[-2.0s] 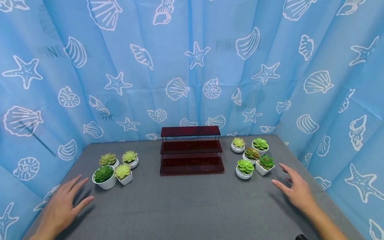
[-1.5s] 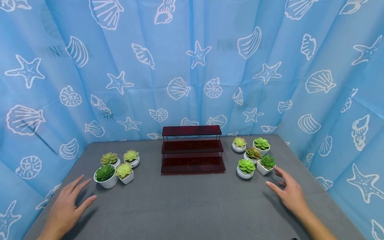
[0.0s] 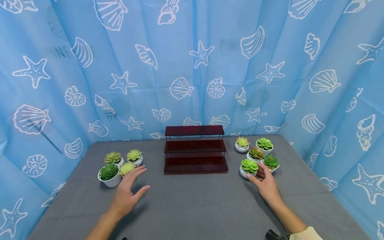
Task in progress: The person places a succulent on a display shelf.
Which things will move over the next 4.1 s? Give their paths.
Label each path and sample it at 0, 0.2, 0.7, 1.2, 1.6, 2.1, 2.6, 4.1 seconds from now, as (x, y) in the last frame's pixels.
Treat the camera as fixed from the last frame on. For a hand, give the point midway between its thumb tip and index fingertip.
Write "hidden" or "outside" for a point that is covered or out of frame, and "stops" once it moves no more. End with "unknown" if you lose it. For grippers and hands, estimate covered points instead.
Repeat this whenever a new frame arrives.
bright green succulent in ribbed round white pot: (249, 169) (249, 169) (248, 168) (245, 168) (242, 167) (236, 167) (230, 162) (222, 127)
left hand: (152, 178) (156, 175) (164, 168) (166, 161) (170, 158) (172, 158) stops
right hand: (256, 168) (254, 168) (252, 169) (251, 169) (248, 167) (241, 167) (233, 163) (226, 128)

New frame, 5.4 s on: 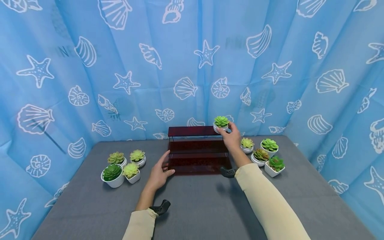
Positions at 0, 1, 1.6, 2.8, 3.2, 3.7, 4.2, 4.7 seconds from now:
dark green succulent in square white pot: (275, 167) (275, 167) (275, 167) (275, 167) (275, 167) (275, 166) (274, 168) (265, 168)
right hand: (225, 125) (233, 129) (242, 141) (281, 160) (281, 163) (281, 166) (280, 168) (272, 167)

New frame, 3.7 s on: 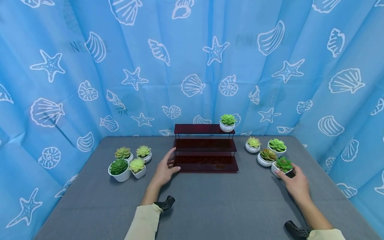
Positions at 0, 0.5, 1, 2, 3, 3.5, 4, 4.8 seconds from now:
dark green succulent in square white pot: (283, 167) (281, 170) (273, 169) (234, 158) (211, 142) (208, 139) stops
right hand: (289, 168) (288, 170) (279, 168) (239, 158) (216, 143) (215, 138) (213, 139) (222, 140)

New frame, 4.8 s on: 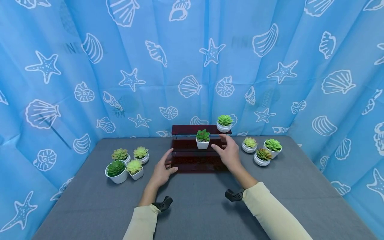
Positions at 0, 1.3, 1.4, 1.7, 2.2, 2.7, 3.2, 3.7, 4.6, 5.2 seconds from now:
reddish-green succulent in round white pot: (263, 157) (263, 157) (263, 157) (263, 157) (263, 156) (263, 157) (258, 157) (250, 156) (234, 143) (225, 141)
right hand: (219, 140) (262, 145) (266, 146) (270, 150) (269, 153) (269, 155) (263, 156) (254, 154) (237, 141) (229, 140)

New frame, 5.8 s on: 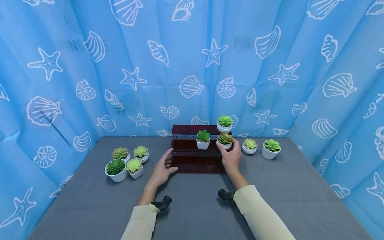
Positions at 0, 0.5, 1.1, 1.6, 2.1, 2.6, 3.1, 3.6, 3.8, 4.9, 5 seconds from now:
light green succulent in tall round white pot: (271, 149) (271, 149) (271, 149) (271, 149) (271, 149) (271, 149) (271, 148) (270, 150) (269, 152) (255, 165) (254, 165)
right hand: (228, 141) (228, 142) (231, 145) (246, 150) (264, 144) (274, 142) (279, 145) (278, 149) (277, 150) (263, 162) (261, 163)

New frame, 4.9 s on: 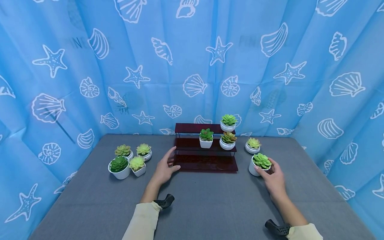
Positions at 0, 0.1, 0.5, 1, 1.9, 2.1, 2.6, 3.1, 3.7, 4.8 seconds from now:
light green succulent in tall round white pot: (259, 165) (257, 165) (250, 164) (241, 161) (225, 161) (221, 160) (211, 159) (207, 157) stops
right hand: (267, 162) (265, 163) (256, 162) (246, 160) (229, 159) (225, 159) (216, 158) (213, 157) (215, 157) (257, 150)

